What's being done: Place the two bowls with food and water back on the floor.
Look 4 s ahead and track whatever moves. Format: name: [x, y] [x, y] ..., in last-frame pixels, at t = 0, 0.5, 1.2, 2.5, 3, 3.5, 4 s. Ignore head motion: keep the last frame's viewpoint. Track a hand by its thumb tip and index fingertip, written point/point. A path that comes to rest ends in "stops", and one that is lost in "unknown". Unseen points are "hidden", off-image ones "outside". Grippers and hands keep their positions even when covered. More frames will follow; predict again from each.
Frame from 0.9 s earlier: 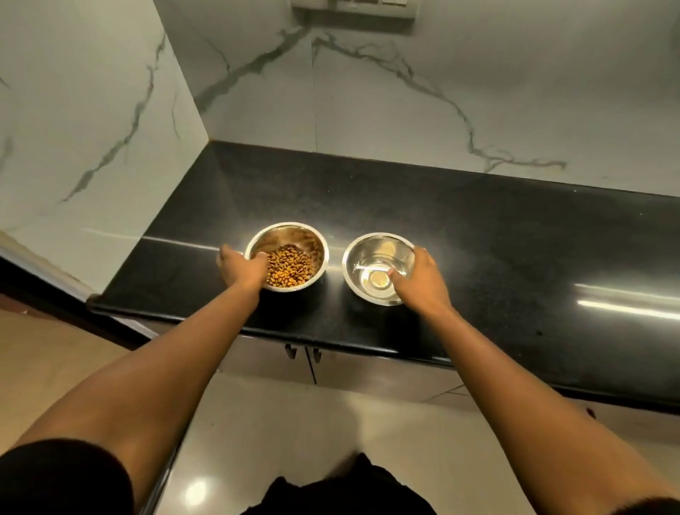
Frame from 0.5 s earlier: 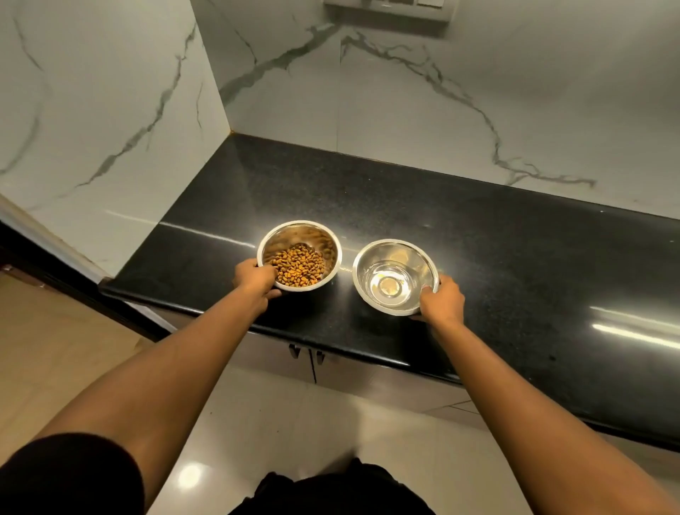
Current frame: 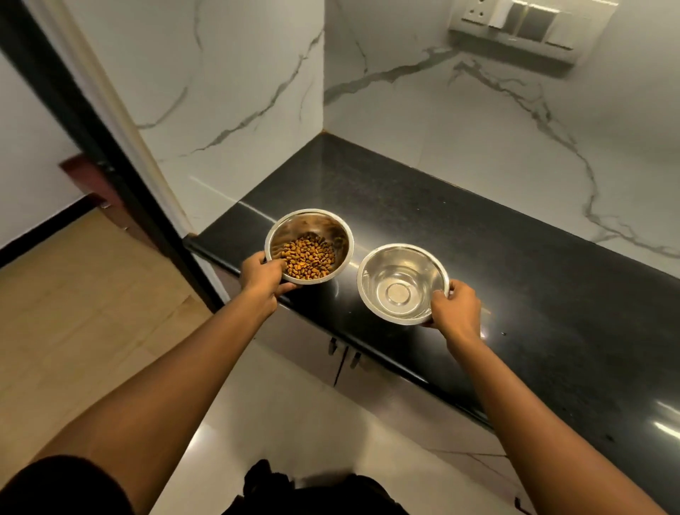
steel bowl of kibble: [309, 246] [134, 281] outside outside outside outside outside
steel bowl of water: [403, 284] [243, 276] [4, 254] outside outside [31, 279] [34, 280]
left hand: [278, 269]/[278, 257] [104, 313]/[102, 299] outside outside outside outside outside
right hand: [435, 301]/[429, 296] [277, 280]/[273, 279] [40, 240]/[35, 246] outside outside [41, 274]/[41, 270] [44, 277]/[44, 271]

